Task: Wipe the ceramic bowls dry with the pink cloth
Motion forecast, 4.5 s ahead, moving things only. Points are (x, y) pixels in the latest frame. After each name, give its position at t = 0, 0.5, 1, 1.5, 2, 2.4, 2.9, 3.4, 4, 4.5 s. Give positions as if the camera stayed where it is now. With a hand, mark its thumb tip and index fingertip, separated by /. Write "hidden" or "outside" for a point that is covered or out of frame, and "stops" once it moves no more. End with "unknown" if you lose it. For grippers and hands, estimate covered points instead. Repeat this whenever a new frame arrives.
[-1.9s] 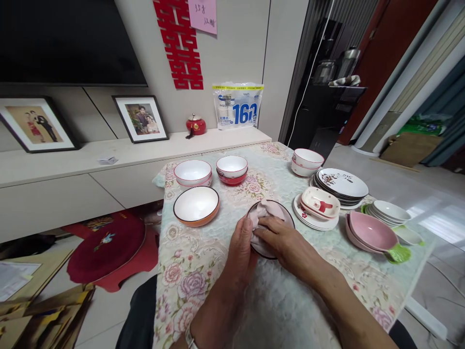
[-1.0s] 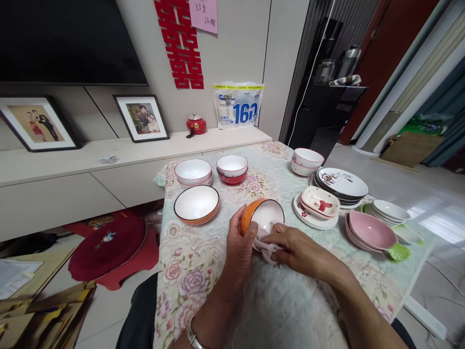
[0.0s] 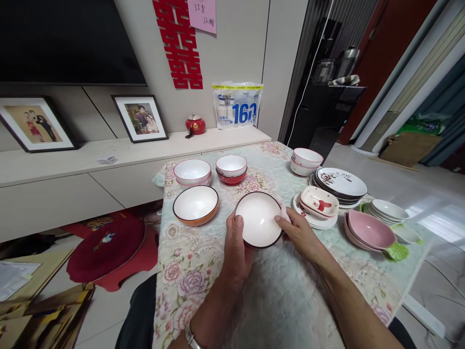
orange bowl with white interior: (259, 220) (268, 236) (261, 222) (266, 233) (261, 223) (269, 235) (253, 216) (268, 226) (267, 228) (262, 222)
pink cloth: (285, 212) (272, 204) (287, 219) (275, 207) (288, 222) (280, 206) (283, 223) (268, 217) (267, 220) (261, 244)
left hand: (245, 215)/(244, 207) (261, 224)/(257, 215) (245, 215)/(246, 207) (269, 232)/(255, 210) (246, 216)/(248, 206) (267, 228)/(258, 211) (240, 211)/(240, 204) (261, 225)/(253, 207) (261, 226)/(253, 206) (251, 222)/(243, 204)
right hand: (276, 215)/(272, 216) (288, 219)/(273, 203) (271, 221)/(269, 213) (286, 219)/(272, 204) (270, 224)/(266, 213) (289, 217)/(276, 204) (285, 210)/(281, 222) (267, 224)/(262, 210) (270, 231)/(265, 235) (264, 248)/(256, 256)

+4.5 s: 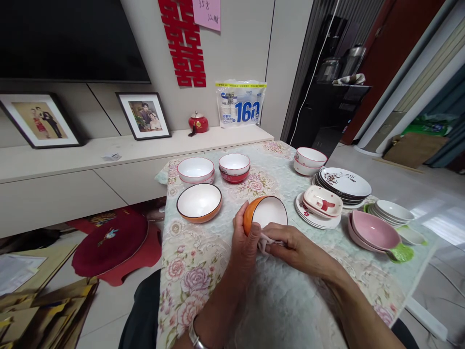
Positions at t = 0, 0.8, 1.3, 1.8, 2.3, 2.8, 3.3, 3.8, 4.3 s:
orange bowl with white interior: (265, 220) (273, 227) (275, 235) (286, 238) (277, 235) (268, 224) (267, 231) (268, 233) (263, 226)
pink cloth: (264, 242) (288, 200) (273, 214) (285, 209) (273, 215) (295, 214) (273, 213) (266, 219) (288, 214)
left hand: (255, 220)/(247, 203) (251, 214)/(254, 203) (293, 250)/(249, 199) (302, 265)/(257, 202) (296, 257)/(254, 201) (262, 219)/(241, 202) (275, 233)/(250, 201) (280, 236)/(248, 202) (252, 216)/(242, 206)
right hand: (268, 246)/(259, 254) (295, 204)/(285, 210) (276, 238)/(262, 226) (294, 210)/(285, 214) (283, 222)/(270, 220) (281, 217)/(274, 207) (286, 221)/(270, 208) (276, 221)/(264, 218) (281, 210)/(268, 206)

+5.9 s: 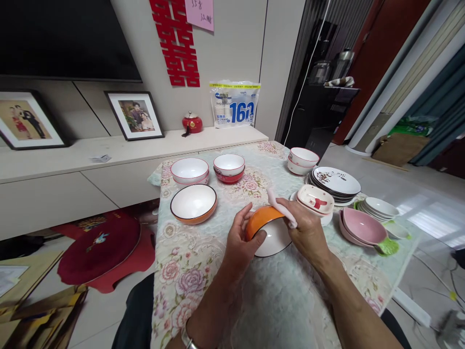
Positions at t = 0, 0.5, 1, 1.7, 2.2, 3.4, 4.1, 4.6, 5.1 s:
orange bowl with white interior: (269, 231) (261, 230) (256, 218) (271, 229) (268, 227) hidden (273, 239) (265, 228) (267, 234)
pink cloth: (282, 207) (286, 217) (275, 217) (260, 216) (267, 217) (277, 211) (279, 219) (279, 220) (274, 226)
left hand: (267, 230)/(252, 205) (250, 218)/(240, 204) (238, 211)/(244, 205) (250, 217)/(262, 212) (256, 224)/(254, 210) unknown
right hand: (285, 215)/(272, 202) (268, 221)/(264, 206) unknown

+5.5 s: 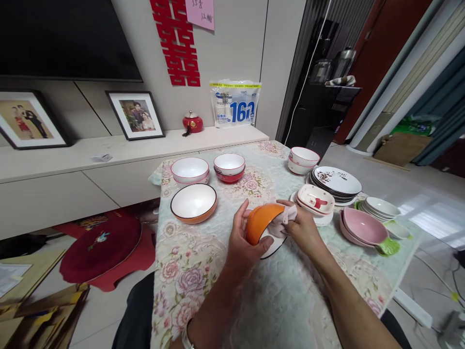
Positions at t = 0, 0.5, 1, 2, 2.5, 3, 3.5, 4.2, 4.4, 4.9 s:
orange bowl with white interior: (266, 230) (258, 219) (260, 220) (265, 221) (266, 219) (274, 226) (269, 225) (270, 219) (267, 231) (265, 226)
pink cloth: (283, 219) (279, 212) (261, 221) (256, 228) (258, 225) (300, 215) (287, 198) (245, 239) (269, 220) (254, 229)
left hand: (274, 237)/(249, 202) (245, 213)/(238, 201) unknown
right hand: (282, 217)/(275, 207) (276, 218)/(277, 219) (272, 230)/(264, 213) (259, 240)/(259, 244) (258, 244)/(258, 244) (293, 223)/(283, 214) (290, 208)/(285, 199) (255, 237)/(244, 223) (275, 218)/(265, 205) (267, 226)/(257, 213)

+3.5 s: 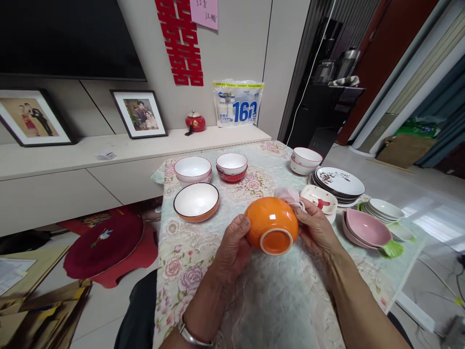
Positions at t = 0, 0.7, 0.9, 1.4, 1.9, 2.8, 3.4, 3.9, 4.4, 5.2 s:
orange bowl with white interior: (271, 225) (273, 219) (269, 230) (268, 226) (266, 222) (257, 212) (256, 212) (277, 236) (282, 231) (278, 241)
pink cloth: (290, 198) (247, 239) (271, 220) (257, 228) (277, 205) (261, 224) (255, 232) (282, 213) (306, 200) (273, 224)
left hand: (249, 217)/(254, 218) (251, 222)/(252, 226) (255, 219)/(258, 228) (265, 229)/(264, 229) (252, 218)/(252, 221) (241, 212)/(247, 207) (242, 212)/(245, 213) (260, 225)/(255, 234) (255, 222)/(264, 221) (281, 244)/(273, 234)
right hand: (293, 209)/(288, 199) (258, 237)/(247, 222) (278, 218)/(268, 205) (270, 226)/(260, 213) (284, 209)/(275, 197) (272, 223)/(267, 214) (271, 226)/(264, 220) (290, 210)/(283, 199) (305, 199)/(300, 207) (283, 214)/(275, 207)

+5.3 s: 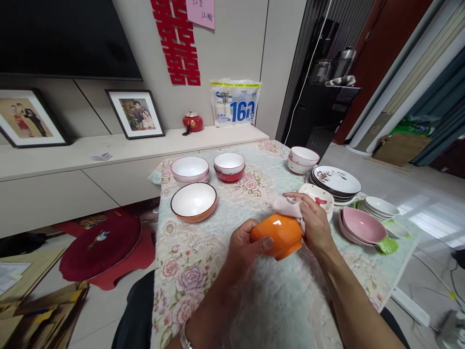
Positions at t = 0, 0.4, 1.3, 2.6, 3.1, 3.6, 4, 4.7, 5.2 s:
orange bowl with white interior: (277, 236) (256, 216) (279, 227) (253, 215) (260, 217) (271, 208) (265, 216) (268, 226) (277, 232)
pink cloth: (289, 207) (258, 217) (300, 197) (264, 208) (290, 215) (281, 211) (256, 240) (268, 226) (270, 234)
left hand: (272, 236)/(266, 234) (254, 218)/(252, 213) (257, 224)/(268, 216) (238, 210)/(246, 199) (235, 210)/(244, 201) (247, 212)/(254, 210) (247, 210)/(261, 212) (256, 218)/(267, 212) (266, 224)/(273, 213)
right hand: (292, 201)/(282, 199) (272, 217)/(263, 202) (297, 196)/(294, 201) (278, 213)/(269, 198) (281, 205)/(278, 205) (282, 207)/(283, 202) (259, 241)/(254, 236) (270, 227)/(267, 203) (267, 232)/(255, 232)

